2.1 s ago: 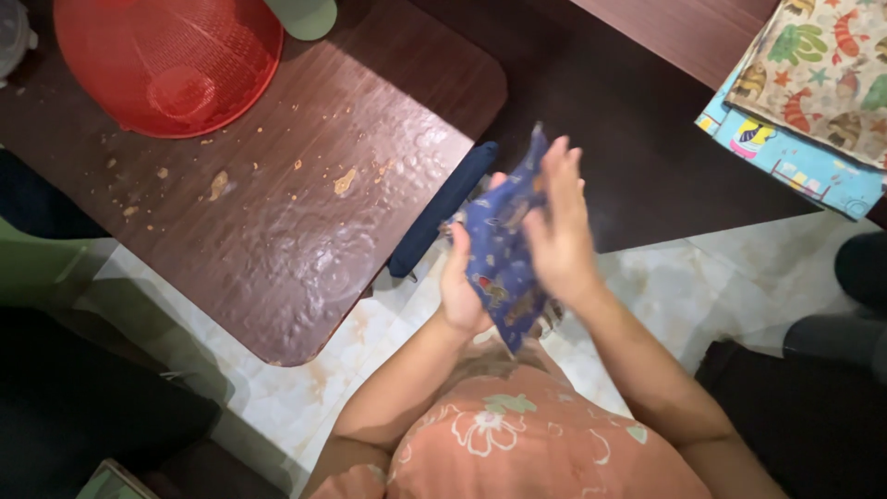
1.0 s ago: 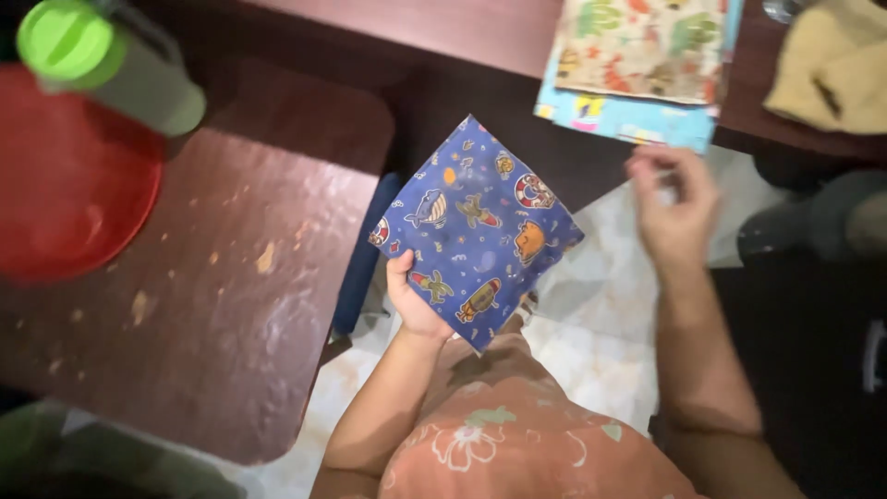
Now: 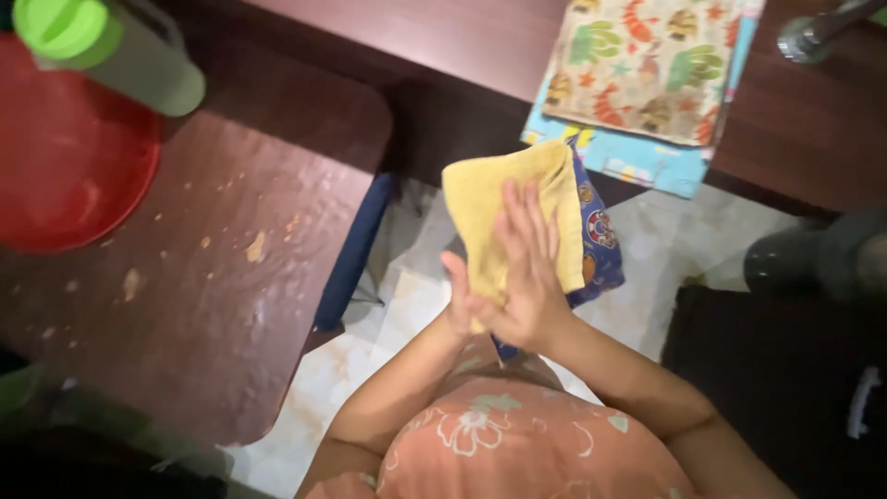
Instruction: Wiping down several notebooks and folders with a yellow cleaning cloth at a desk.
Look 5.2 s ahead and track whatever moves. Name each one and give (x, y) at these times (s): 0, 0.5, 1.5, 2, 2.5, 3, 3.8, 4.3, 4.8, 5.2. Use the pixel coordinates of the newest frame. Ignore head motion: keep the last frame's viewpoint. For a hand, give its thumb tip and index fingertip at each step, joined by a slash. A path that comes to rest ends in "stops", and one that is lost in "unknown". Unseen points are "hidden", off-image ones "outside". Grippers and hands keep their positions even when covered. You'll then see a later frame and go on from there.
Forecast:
dark blue cartoon-print fabric cover: (589, 243) (455, 198) (462, 283) (454, 195) (460, 250) (414, 201) (362, 198) (438, 207) (469, 239) (540, 211)
yellow cleaning cloth: (510, 222) (471, 257) (461, 196) (485, 254) (534, 250) (435, 276) (540, 185) (463, 205) (486, 201) (452, 244)
left hand: (444, 255)/(508, 211) (377, 229)/(457, 198) (421, 259)/(475, 234) (380, 239)/(445, 210) (374, 235)/(437, 222) (381, 281)/(446, 246) (307, 257)/(368, 210) (444, 262)/(487, 245) (458, 269)/(494, 247) (426, 254)/(463, 210)
right hand: (463, 302)/(482, 233) (466, 323)/(446, 299) (456, 257)/(449, 185) (487, 332)/(488, 276) (539, 223)/(517, 181) (434, 330)/(425, 277) (565, 202)/(545, 183) (454, 263)/(469, 188) (484, 260)/(474, 195) (433, 319)/(408, 284)

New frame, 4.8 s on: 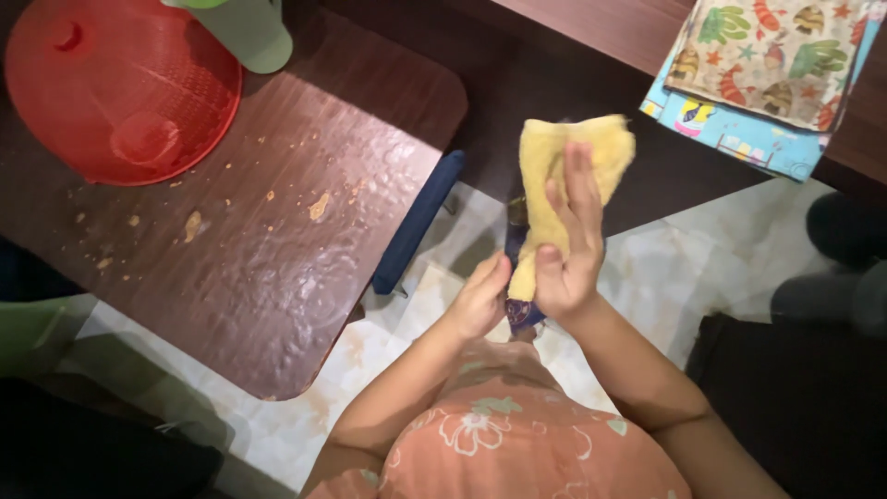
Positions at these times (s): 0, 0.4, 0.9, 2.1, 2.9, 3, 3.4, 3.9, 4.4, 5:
dark blue cartoon-print fabric cover: (517, 229) (598, 207) (507, 278) (498, 263) outside outside (590, 17) stops
yellow cleaning cloth: (565, 180) (511, 226) (564, 172) (566, 188) (559, 267) (556, 261) (561, 271) (561, 273) (557, 261) (682, 247)
beige sea-creature-print fabric cover: (766, 53) (766, 53) (766, 53) (766, 53) (766, 53) (766, 53) (766, 53) (692, 45) outside (480, 81)
left hand: (503, 256)/(538, 241) (482, 232)/(516, 200) (452, 253)/(521, 226) (449, 235)/(497, 166) outside (605, 19)/outside (638, 30)/outside (626, 94)/(576, 48) (634, 27)/(605, 23) (416, 141)/(457, 114)
right hand: (545, 241)/(548, 177) (476, 298)/(458, 260) (565, 216)/(579, 142) (576, 208)/(542, 170) (562, 269)/(554, 252) (557, 266)/(556, 232) (559, 274)/(559, 238) (555, 274)/(556, 234) (565, 259)/(549, 241) (678, 263)/(655, 220)

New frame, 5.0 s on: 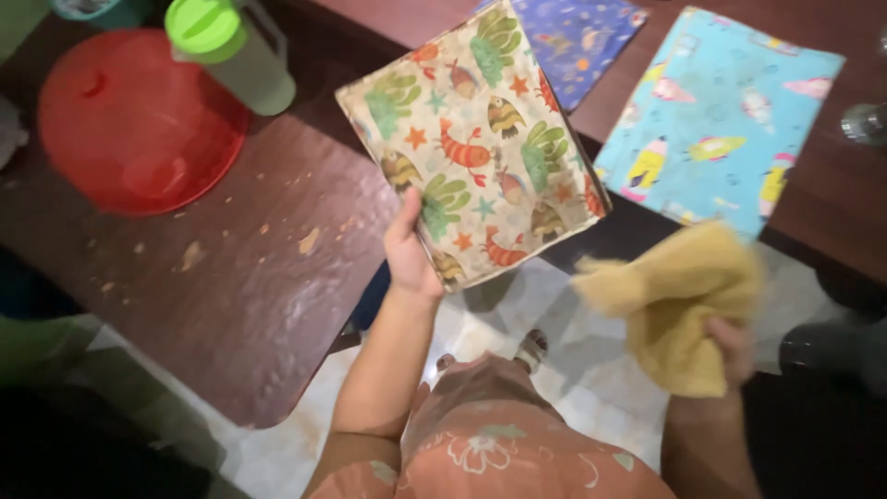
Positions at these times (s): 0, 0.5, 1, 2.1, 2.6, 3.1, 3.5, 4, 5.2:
yellow cleaning cloth: (679, 298) (713, 313) (542, 283) (489, 333) (615, 276) (509, 344) (497, 334) (548, 308) (504, 322)
beige sea-creature-print fabric cover: (474, 150) (449, 241) (465, 255) (507, 262) (516, 293) (538, 274) (528, 260) (450, 341) (450, 319)
left hand: (416, 191)/(457, 165) (399, 240)/(460, 215) (447, 288)/(497, 266) (429, 277)/(517, 286) (462, 301)/(534, 289) (477, 321)/(526, 283) (458, 295)/(512, 277) (453, 324)/(517, 320) (443, 370)/(446, 253)
right hand: (675, 315)/(652, 269) (705, 367)/(733, 307) (527, 303)/(562, 248) (466, 396)/(445, 362) (586, 311)/(626, 289) (476, 398)/(460, 358) (475, 391)/(448, 350) (540, 356)/(538, 302) (488, 389)/(476, 354)

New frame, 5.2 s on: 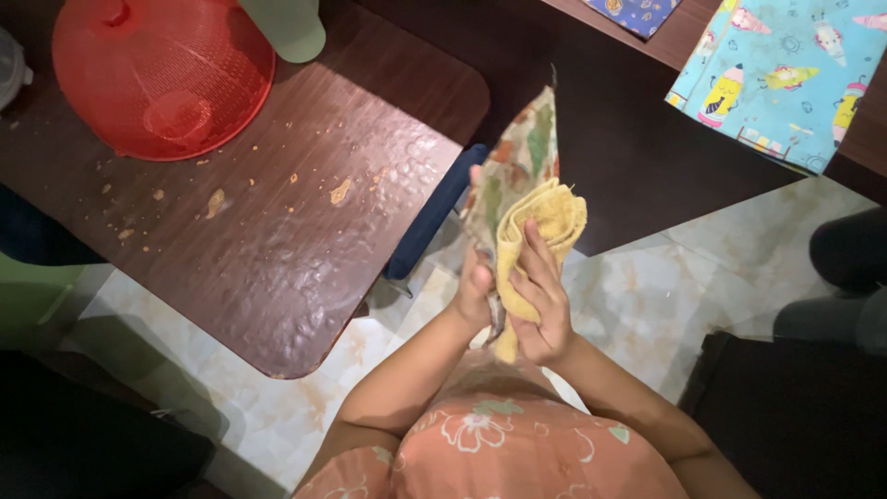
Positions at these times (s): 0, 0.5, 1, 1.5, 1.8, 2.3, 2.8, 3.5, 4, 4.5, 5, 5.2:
yellow cleaning cloth: (538, 238) (538, 228) (566, 203) (595, 201) (524, 227) (572, 194) (589, 231) (554, 240) (560, 198) (558, 202) (534, 218) (540, 215)
beige sea-creature-print fabric cover: (516, 173) (519, 180) (525, 334) (528, 266) (601, 203) (517, 275) (503, 265) (524, 161) (627, 174) (608, 241) (622, 223) (628, 223)
left hand: (483, 267)/(484, 168) (497, 250)/(515, 175) (513, 271)/(545, 263) (477, 257)/(530, 175) (502, 239)/(530, 203) (469, 256)/(525, 181) (443, 219)/(491, 146) (493, 210)/(502, 186) (530, 255)/(540, 227) (509, 241)/(546, 227) (504, 255)/(534, 233) (505, 260)/(530, 229)
right hand: (517, 305)/(508, 269) (514, 278)/(506, 238) (534, 249)/(524, 217) (591, 223)/(597, 176) (501, 284)/(479, 244) (577, 201)/(580, 155) (592, 215)/(551, 179) (571, 254)/(562, 225) (520, 251)/(541, 188) (524, 244)/(526, 195) (493, 261)/(492, 223) (499, 256)/(500, 219)

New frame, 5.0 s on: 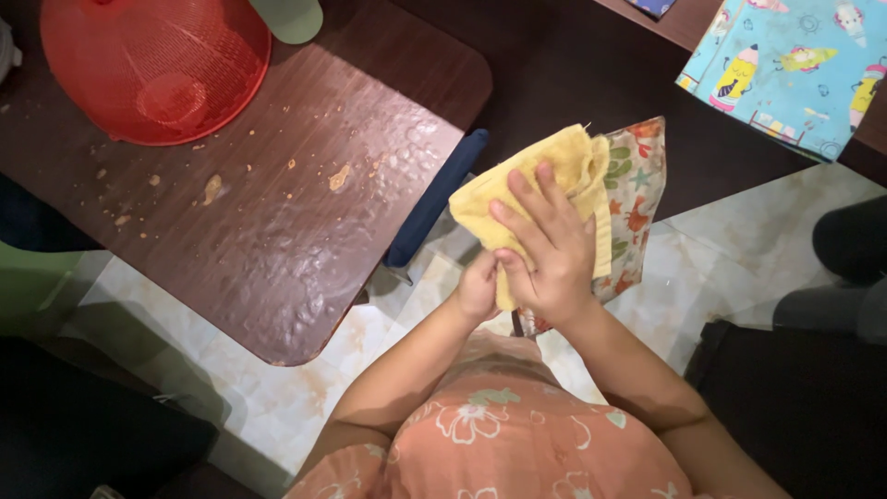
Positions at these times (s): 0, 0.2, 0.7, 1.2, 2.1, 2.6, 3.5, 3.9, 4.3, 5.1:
yellow cleaning cloth: (536, 201) (543, 198) (566, 192) (558, 206) (605, 215) (663, 189) (529, 227) (474, 226) (536, 183) (587, 174)
beige sea-creature-print fabric cover: (626, 208) (632, 209) (619, 218) (628, 222) (549, 294) (511, 232) (519, 158) (540, 193) (466, 191) (522, 153)
left hand: (505, 239)/(537, 217) (506, 244)/(532, 213) (505, 247)/(543, 240) (499, 252)/(536, 232) (490, 239)/(547, 208) (456, 203)/(480, 156) (445, 183)/(469, 135) (479, 205)/(508, 186) (462, 214)/(505, 170) (468, 169)/(526, 152)
right hand: (494, 244)/(494, 205) (500, 240)/(502, 201) (540, 226)/(544, 187) (521, 248)/(512, 208) (608, 198)/(553, 174) (640, 185)/(617, 158) (499, 276)/(498, 246) (463, 261)/(450, 228) (499, 216)/(516, 169) (579, 190)/(597, 159)

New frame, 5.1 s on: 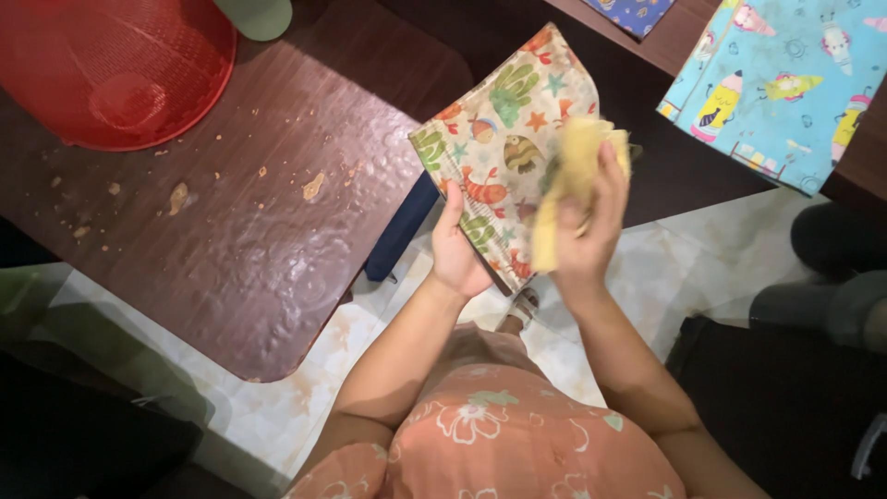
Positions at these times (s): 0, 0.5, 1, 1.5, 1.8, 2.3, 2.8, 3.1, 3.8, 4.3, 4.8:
yellow cleaning cloth: (575, 180) (614, 210) (623, 221) (733, 152) (724, 159) (802, 252) outside (816, 265) (753, 277) (745, 259) (604, 218)
beige sea-creature-print fabric cover: (506, 155) (530, 153) outside (514, 6) (501, 14) outside stops
light blue pencil-print fabric cover: (773, 83) (773, 83) (773, 83) (773, 83) (773, 83) (773, 83) (682, 96) (678, 117) (630, 174) (564, 159) (526, 140)
left hand: (452, 179)/(512, 158) (495, 147)/(526, 140) outside (450, 14)/outside (451, 17)/outside (543, 75)/(564, 44) (630, 134)/(618, 28) (629, 181)/(597, 91) (576, 189)/(607, 200) (516, 193)/(548, 197) (481, 172)/(542, 178)
right hand: (568, 197)/(585, 164) (613, 178)/(584, 159) (632, 219)/(629, 181) (758, 154)/(766, 136) (755, 145)/(753, 134) (832, 237)/(836, 213) outside/(882, 256) (864, 277)/(852, 227) (799, 281)/(768, 252) (733, 275)/(756, 237) (554, 236)/(580, 192)

